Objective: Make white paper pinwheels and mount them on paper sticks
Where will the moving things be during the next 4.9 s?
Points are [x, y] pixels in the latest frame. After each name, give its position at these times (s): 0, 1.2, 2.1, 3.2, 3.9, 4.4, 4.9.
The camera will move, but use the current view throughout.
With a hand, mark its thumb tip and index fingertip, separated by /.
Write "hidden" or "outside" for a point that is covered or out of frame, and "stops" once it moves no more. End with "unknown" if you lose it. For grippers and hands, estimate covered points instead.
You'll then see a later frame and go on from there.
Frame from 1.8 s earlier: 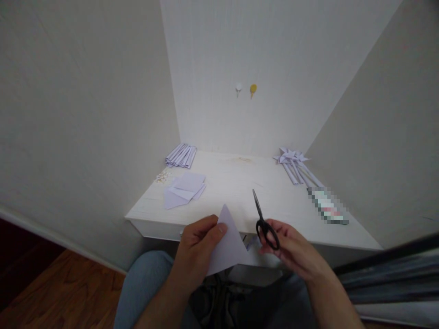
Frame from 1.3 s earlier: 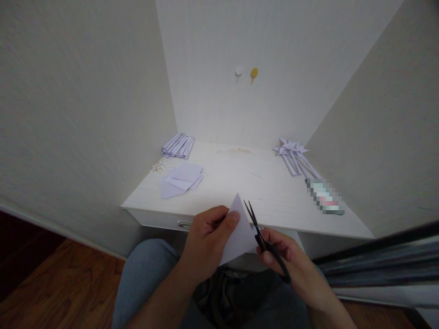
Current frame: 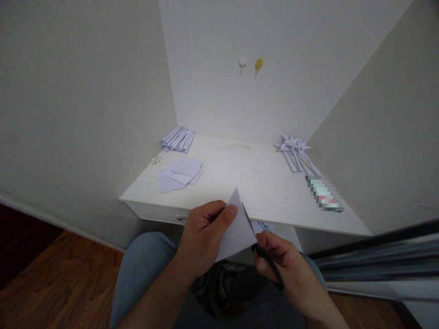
folded white paper sheet: [237, 230] [231, 233] [212, 201] [240, 198] [246, 203] [247, 208] [242, 221]
black-handled scissors: [257, 246] [252, 240] [229, 189] [248, 185] stops
left hand: [236, 206]/[224, 229] [237, 210]/[225, 228] [222, 184]/[213, 194] [239, 207]/[232, 215] [227, 206]/[223, 187] [222, 216]/[229, 215] [235, 217]/[225, 210]
right hand: [252, 255]/[263, 263] [240, 247]/[252, 256] [220, 188]/[230, 202] [240, 214]/[236, 219] [251, 219]/[247, 229] [270, 210]/[253, 210] [245, 239]/[249, 202]

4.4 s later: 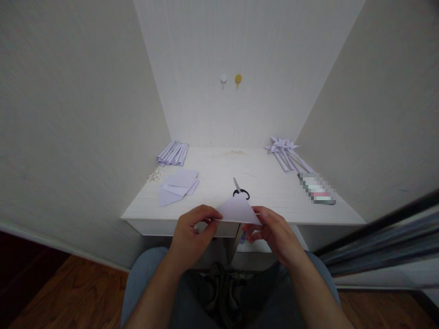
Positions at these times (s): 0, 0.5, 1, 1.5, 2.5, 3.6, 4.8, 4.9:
folded white paper sheet: [238, 211] [234, 224] [223, 238] [225, 238] [229, 223] [232, 240] stops
left hand: [216, 222]/[222, 220] [227, 221]/[218, 216] [223, 229]/[211, 218] [222, 219]/[217, 212] [227, 230]/[230, 231] [233, 224]/[237, 239] [234, 228]/[236, 228] [233, 228]/[235, 228]
right hand: [257, 210]/[245, 212] [238, 240]/[240, 206] [251, 246]/[227, 246] [248, 252]/[227, 256] [240, 237]/[236, 238] [241, 236]/[242, 244] stops

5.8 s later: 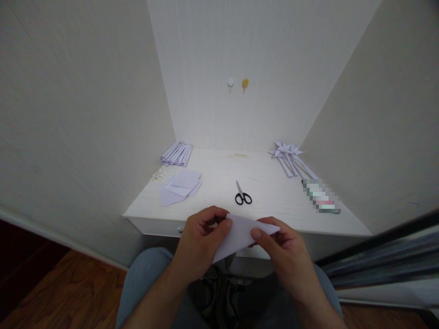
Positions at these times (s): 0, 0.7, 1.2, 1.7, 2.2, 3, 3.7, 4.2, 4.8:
folded white paper sheet: [238, 235] [242, 236] [244, 221] [238, 210] [241, 213] [245, 230] [240, 220] [231, 214] [237, 237]
left hand: [233, 221]/[231, 223] [234, 226]/[232, 228] [233, 217]/[230, 223] [226, 209]/[222, 213] [229, 215]/[225, 217] [233, 225]/[230, 230] [227, 217]/[222, 223] [219, 214]/[213, 219] [228, 228]/[225, 230]
right hand: [250, 228]/[252, 230] [257, 218]/[259, 227] [236, 231]/[231, 231] [238, 233]/[243, 238] [242, 224]/[240, 237] [256, 215]/[252, 231] [236, 232]/[231, 248] [230, 243]/[226, 259] [248, 224]/[248, 234]

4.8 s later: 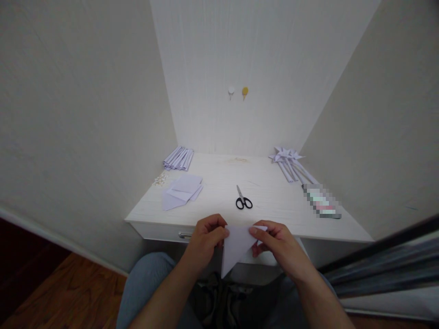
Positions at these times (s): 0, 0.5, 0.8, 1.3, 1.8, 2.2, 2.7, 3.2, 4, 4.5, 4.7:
folded white paper sheet: [238, 242] [237, 217] [226, 218] [217, 220] [199, 210] [202, 202] [205, 200] [204, 196] [211, 189] [215, 193] [215, 194]
black-handled scissors: [242, 199] [242, 199] [242, 199] [242, 199] [242, 200] [243, 202] [251, 215] [259, 221] [258, 234] [255, 243] [255, 244]
left hand: [229, 232]/[226, 235] [221, 229]/[225, 227] [235, 228]/[231, 241] [221, 226]/[219, 246] [209, 216]/[205, 232] [213, 212]/[211, 216] [215, 211]/[210, 214] [217, 205]/[216, 212] [226, 200]/[226, 211] [232, 209]/[230, 219] [233, 209]/[231, 219]
right hand: [249, 229]/[249, 239] [250, 222]/[249, 236] [236, 230]/[235, 241] [227, 236]/[231, 247] [241, 202]/[246, 204] [243, 204]/[250, 204] [254, 223]/[255, 218] [259, 232]/[263, 230] [253, 255]/[258, 249] [250, 267]/[256, 260] [248, 266]/[257, 260]

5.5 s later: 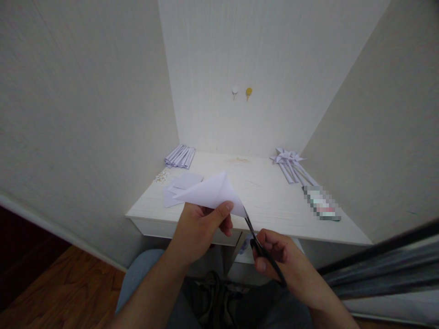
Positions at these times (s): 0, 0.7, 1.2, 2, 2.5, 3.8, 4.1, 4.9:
folded white paper sheet: [216, 193] [218, 195] [216, 195] [216, 196] [216, 197] [222, 202] [223, 200] [225, 204]
left hand: [234, 202]/[230, 224] [236, 206]/[233, 222] [234, 204]/[232, 218] [230, 206]/[227, 224] [231, 206]/[228, 222] [237, 212]/[231, 224] [232, 204]/[232, 213] [233, 206]/[232, 218]

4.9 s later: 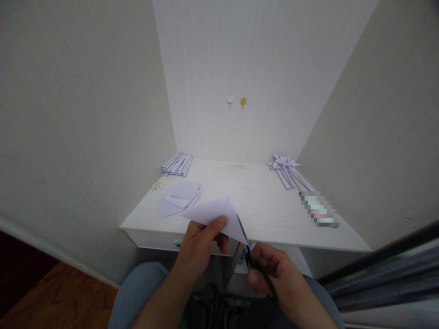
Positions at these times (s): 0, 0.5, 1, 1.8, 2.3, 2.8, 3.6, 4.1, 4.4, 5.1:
black-handled scissors: [250, 254] [250, 253] [251, 255] [246, 249] [245, 246] [243, 244] [245, 216] stops
left hand: [227, 217]/[227, 230] [228, 218]/[226, 231] [229, 219]/[227, 232] [227, 217]/[225, 225] [227, 219]/[224, 235] [227, 219]/[225, 235] [221, 213]/[217, 229] [223, 222]/[216, 236] [222, 221]/[224, 234] [219, 215]/[221, 238]
right hand: [241, 277]/[256, 276] [245, 274]/[254, 276] [242, 274]/[257, 277] [233, 263]/[251, 266] [230, 254]/[247, 259] [230, 248]/[244, 255] [235, 215]/[245, 225] [246, 221]/[254, 220] [249, 217]/[253, 217] [244, 220]/[247, 222]

